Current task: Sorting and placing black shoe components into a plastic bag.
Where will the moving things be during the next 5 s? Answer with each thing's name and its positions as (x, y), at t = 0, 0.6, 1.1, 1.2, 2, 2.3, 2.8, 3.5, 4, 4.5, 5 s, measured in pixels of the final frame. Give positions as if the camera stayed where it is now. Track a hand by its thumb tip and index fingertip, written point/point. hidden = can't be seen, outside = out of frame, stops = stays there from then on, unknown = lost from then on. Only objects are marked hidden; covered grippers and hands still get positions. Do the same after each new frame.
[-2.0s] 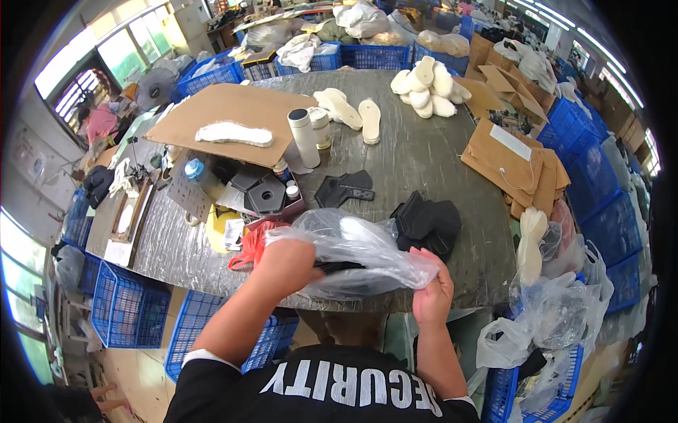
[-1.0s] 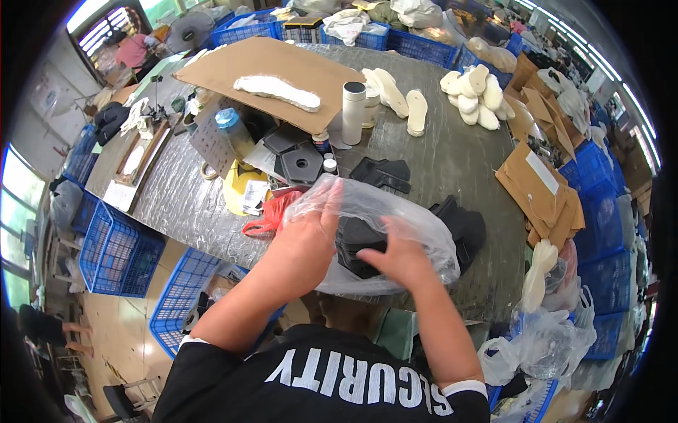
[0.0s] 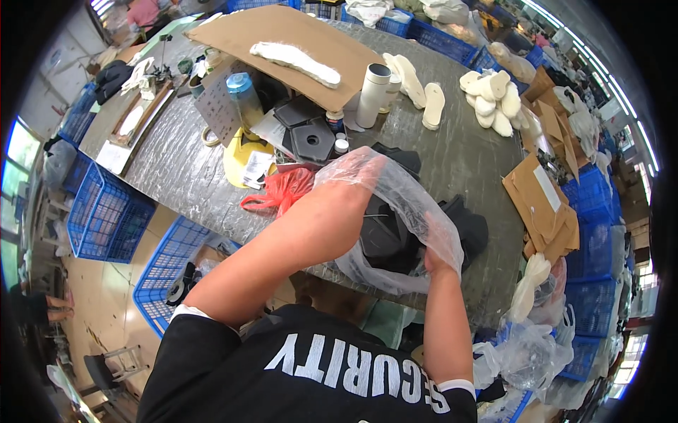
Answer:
clear plastic bag of black shoe parts: (389, 222) (378, 228) (368, 228) (365, 229) (385, 223) (387, 229) (384, 229) (386, 230) (390, 228) (391, 232) (388, 216)
left hand: (356, 203)/(374, 161) (340, 215)/(353, 166) (326, 253)/(329, 248) (320, 256)/(323, 253) (331, 244)/(359, 230) (322, 254)/(355, 242) (321, 253)/(343, 240) (321, 236)/(354, 225) (352, 239)/(356, 221) (366, 244)/(390, 224) (392, 196)/(381, 186)
right hand: (427, 215)/(420, 218) (419, 213)/(412, 215) (364, 238)/(381, 213) (357, 247)/(371, 218) (406, 210)/(406, 202) (419, 203)/(420, 194) (414, 208)/(414, 202) (406, 213)/(416, 196) (418, 211)/(427, 194) (421, 236)/(426, 218) (379, 282)/(381, 269)

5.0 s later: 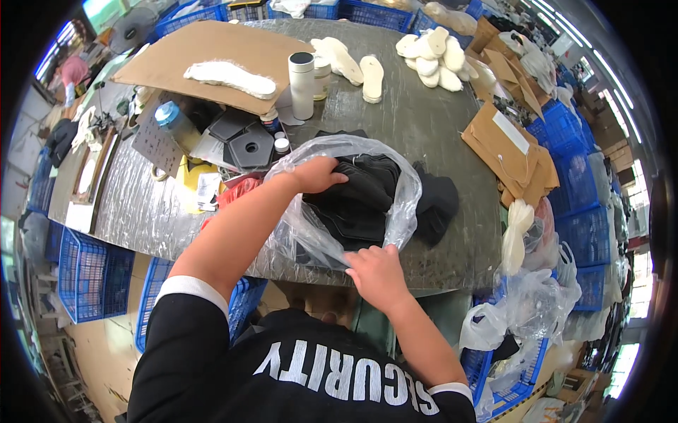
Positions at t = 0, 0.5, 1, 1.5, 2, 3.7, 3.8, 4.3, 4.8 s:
clear plastic bag of black shoe parts: (344, 203) (345, 206) (347, 201) (351, 191) (350, 204) (349, 233) (332, 233) (349, 219) (349, 219)
black shoe upper panel with strap: (344, 134) (344, 134) (344, 134) (344, 134) (344, 134) (344, 134) (344, 134) (335, 150) (368, 105)
black shoe upper panel with red mark: hidden hidden hidden hidden (374, 183) (441, 285) (427, 267) (433, 172) (462, 171)
left hand: (345, 181)/(332, 173) (342, 185)/(335, 159) (354, 178)/(353, 158) (358, 166)/(355, 148) (357, 176)/(358, 158) (313, 279)/(326, 264) (302, 295)/(315, 278) (313, 167)/(298, 155) (339, 94)/(342, 81)
right hand: (351, 272)/(350, 259) (343, 277)/(345, 264) (339, 271)/(346, 257) (344, 270)/(352, 258) (391, 203)/(400, 198) (451, 285)/(436, 266) (435, 262)/(416, 241) (452, 187)/(446, 169) (484, 179)/(473, 170)

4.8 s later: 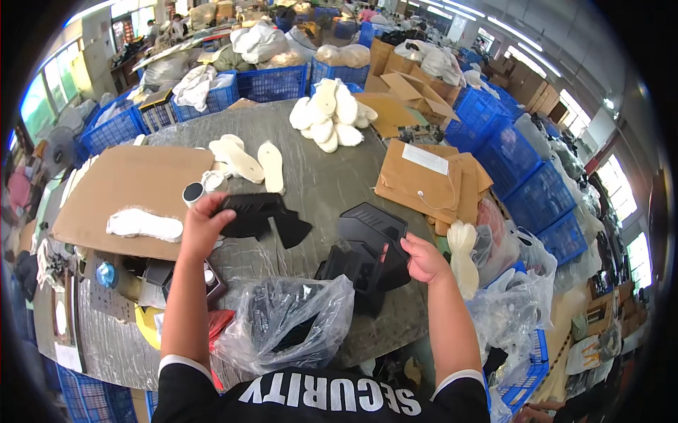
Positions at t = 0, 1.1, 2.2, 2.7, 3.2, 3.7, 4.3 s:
black shoe upper panel with strap: (263, 216) (310, 295) (300, 266) (309, 276) (376, 214) (376, 225) (376, 225)
black shoe upper panel with red mark: (374, 243) (314, 297) (303, 267) (309, 274) (376, 212) (376, 224) (376, 224)
left hand: (232, 219)/(231, 203) (279, 284)/(274, 262) (269, 242)/(266, 241) (273, 240)/(274, 233) (221, 273)/(227, 271) (191, 302)/(195, 301) (234, 357)/(229, 322)
right hand: (399, 241)/(385, 235) (341, 308)/(324, 294) (335, 270)/(316, 254) (334, 266)/(321, 262) (395, 219)/(388, 216) (476, 316)/(456, 317) (538, 381)/(531, 388)

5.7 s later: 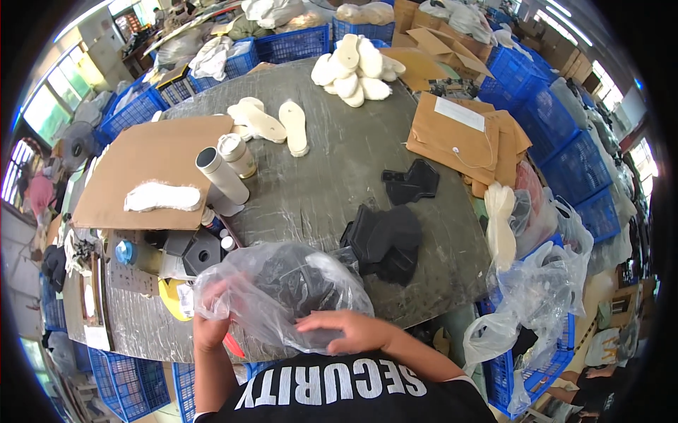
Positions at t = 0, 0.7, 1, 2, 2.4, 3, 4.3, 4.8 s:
clear plastic bag of black shoe parts: (286, 296) (300, 291) stops
stack of black shoe panels: (385, 242) (379, 255) (395, 264) (381, 261) (386, 267) (396, 271) (423, 249) (429, 248)
left hand: (233, 317)/(229, 283) (174, 358)/(153, 327) (372, 264)/(377, 251) (364, 260)/(356, 255) (367, 263)/(358, 252) (366, 253)/(371, 242) (387, 260)/(400, 230) (404, 262)/(414, 216)
right hand: (326, 338)/(310, 327) (383, 259)/(395, 231) (412, 262)/(420, 248) (394, 240)/(403, 242) (395, 257)/(403, 245) (404, 281)/(400, 272) (426, 266)/(448, 243) (423, 271)/(454, 249)

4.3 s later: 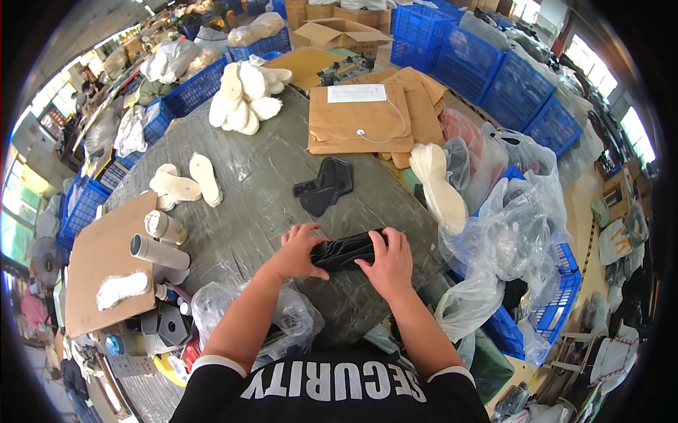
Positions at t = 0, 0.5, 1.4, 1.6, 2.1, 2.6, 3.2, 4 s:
stack of black shoe panels: (347, 252) (355, 249) (358, 249) (358, 247) (350, 250) (353, 238) (351, 237) (343, 231)
single black shoe panel: hidden hidden hidden hidden hidden (350, 265) (357, 273) (411, 246)
left hand: (324, 273)/(325, 238) (339, 269)/(332, 220) (336, 263)/(328, 214) (335, 261)/(327, 215) (334, 259)/(329, 222) (338, 246)/(328, 222) (331, 233)/(323, 215) (327, 266)/(306, 243)
right hand: (363, 265)/(373, 235) (365, 269)/(382, 239) (399, 243)/(402, 239) (415, 238)/(415, 234) (343, 276)/(345, 254) (371, 265)/(371, 255) (383, 279)/(383, 272) (422, 259)/(422, 246)

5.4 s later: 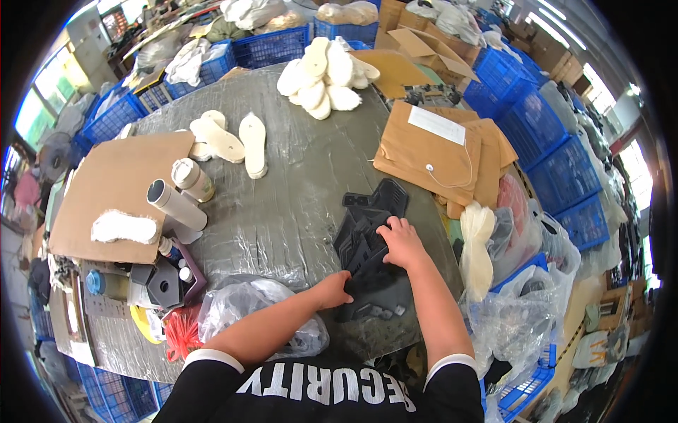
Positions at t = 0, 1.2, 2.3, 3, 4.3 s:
stack of black shoe panels: (367, 249) (379, 252) (395, 335) (379, 313) (387, 273)
left hand: (350, 302)/(350, 286) (354, 269)/(341, 257) (373, 316)/(372, 307) (356, 290)/(368, 282) (374, 287)/(376, 255)
right hand: (389, 258)/(381, 237) (390, 322)/(396, 300) (403, 325)/(401, 318) (398, 326)/(391, 307) (392, 293)/(413, 256)

